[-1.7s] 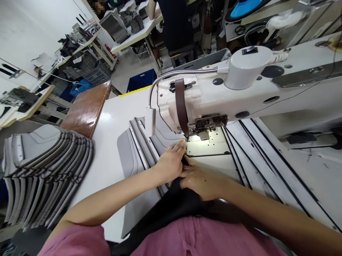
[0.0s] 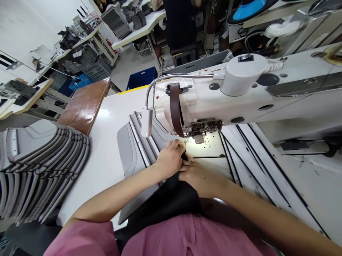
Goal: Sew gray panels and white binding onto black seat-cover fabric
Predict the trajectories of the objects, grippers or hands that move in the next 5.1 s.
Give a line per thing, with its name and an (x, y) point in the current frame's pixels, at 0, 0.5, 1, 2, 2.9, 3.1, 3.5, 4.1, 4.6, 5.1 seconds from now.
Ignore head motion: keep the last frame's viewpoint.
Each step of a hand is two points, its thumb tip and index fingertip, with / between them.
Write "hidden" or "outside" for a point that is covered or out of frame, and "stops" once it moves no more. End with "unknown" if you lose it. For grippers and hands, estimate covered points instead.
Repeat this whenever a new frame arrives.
gray and black seat cover with orange stripe: (153, 171) (158, 166) (154, 162) (146, 153) (145, 155) (147, 153) (147, 148) (147, 149) (147, 148) (144, 144)
left hand: (177, 156)/(184, 150) (178, 149)/(181, 146) (173, 156)/(181, 146) (169, 167)/(175, 153) (176, 163)/(186, 152) (177, 158)/(186, 151) (180, 155)/(185, 144) (181, 164)/(184, 145) (180, 159)/(184, 146) (181, 158)/(184, 144)
right hand: (184, 186)/(184, 186) (190, 173)/(181, 169) (200, 199)/(178, 188) (188, 171)/(180, 153) (181, 190)/(178, 184) (181, 182)/(179, 176) (180, 181)/(177, 173) (177, 187)/(176, 180) (176, 188)/(175, 179) (176, 185)/(174, 178)

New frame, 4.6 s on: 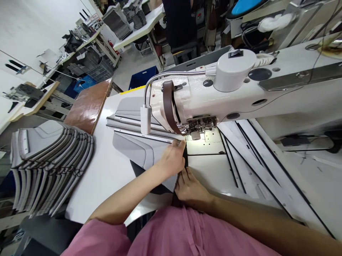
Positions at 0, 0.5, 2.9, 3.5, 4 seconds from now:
gray and black seat cover with orange stripe: (148, 146) (144, 142) (134, 105) (98, 92) (28, 65)
white binding strip with black edge: hidden hidden hidden (262, 163) (269, 181)
left hand: (180, 156)/(184, 143) (181, 155)/(184, 142) (173, 126)/(175, 125) unknown
right hand: (176, 184)/(175, 176) (177, 181)/(174, 175) (180, 178)/(176, 174) (247, 152)/(251, 146) (233, 146)/(233, 148)

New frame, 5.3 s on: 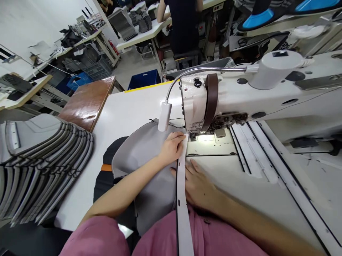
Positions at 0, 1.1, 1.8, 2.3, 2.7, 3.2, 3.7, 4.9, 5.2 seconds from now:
gray and black seat cover with orange stripe: (143, 174) (156, 170) (158, 172) (155, 176) (152, 178) (156, 166) (158, 160) (155, 148) (154, 149)
white binding strip with black edge: (182, 196) (201, 197) (202, 201) (191, 188) (192, 186) (192, 174) (194, 163) (194, 146) (194, 145)
left hand: (181, 142)/(188, 138) (191, 145)/(196, 140) (198, 142)/(193, 139) (190, 179)/(197, 174) (190, 181)/(199, 169) (190, 171)/(197, 155) (193, 162)/(200, 150) (194, 172)/(198, 162) (191, 171)/(193, 158)
right hand: (184, 184)/(174, 176) (195, 184)/(182, 172) (200, 172)/(189, 161) (223, 241)/(209, 245) (208, 222)/(195, 217) (197, 206)/(191, 197) (200, 190)/(194, 187) unknown

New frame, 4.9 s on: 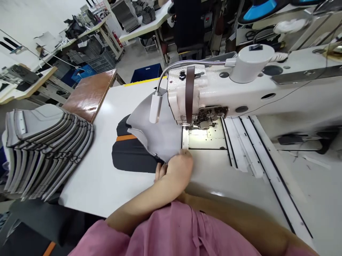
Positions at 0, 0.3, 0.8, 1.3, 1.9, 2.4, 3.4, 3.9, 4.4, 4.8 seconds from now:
gray and black seat cover with orange stripe: (148, 139) (148, 140) (150, 134) (147, 133) (145, 135) (145, 133) (154, 135) (157, 132) (146, 145) (139, 154)
white binding strip with black edge: (185, 139) (186, 138) (186, 133) hidden hidden hidden hidden hidden (172, 122) (171, 134)
left hand: (183, 162)/(188, 154) (181, 161)/(184, 150) (184, 151)/(188, 140) (183, 140)/(186, 138) (184, 137)/(183, 142) (182, 133)/(185, 135) (173, 108)/(168, 105) (167, 99)/(162, 98) (160, 114)/(157, 110) (158, 127)/(155, 121)

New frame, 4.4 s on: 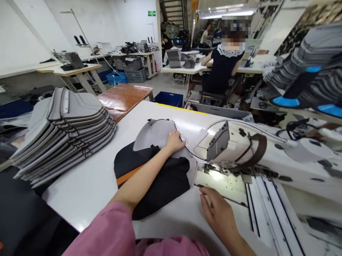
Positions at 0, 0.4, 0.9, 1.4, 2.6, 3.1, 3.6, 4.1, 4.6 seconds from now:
gray and black seat cover with orange stripe: (156, 164) (152, 171) (160, 171) (160, 159) stops
white binding strip with black edge: (188, 151) (185, 162) (186, 161) (183, 157) stops
blue-handled thread snips: hidden hidden hidden hidden (242, 197) (221, 180) stops
left hand: (185, 141)/(182, 135) (180, 152)/(179, 146) (191, 164)/(190, 161) (225, 194)/(220, 180) (223, 196)/(223, 180) (217, 190)/(217, 177) stops
right hand: (203, 193)/(200, 187) (196, 202)/(191, 203) (238, 184)/(234, 181) (233, 179)/(235, 178) (243, 210)/(242, 197) (220, 176)/(221, 181) (221, 176)/(222, 181) (222, 178)/(226, 182) (223, 178)/(226, 182)

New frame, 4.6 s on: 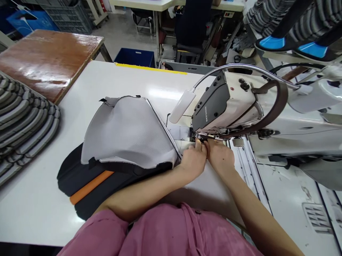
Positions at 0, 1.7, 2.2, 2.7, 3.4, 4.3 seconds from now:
blue-handled thread snips: (205, 143) (233, 158) stops
empty metal bobbin: hidden (197, 138) (274, 157) (266, 157) outside (332, 103)
left hand: (202, 156)/(203, 143) (202, 157)/(207, 148) (336, 179)/(319, 163) (313, 174)/(315, 166) outside outside
right hand: (207, 143)/(210, 146) (211, 143)/(204, 139) outside outside outside outside

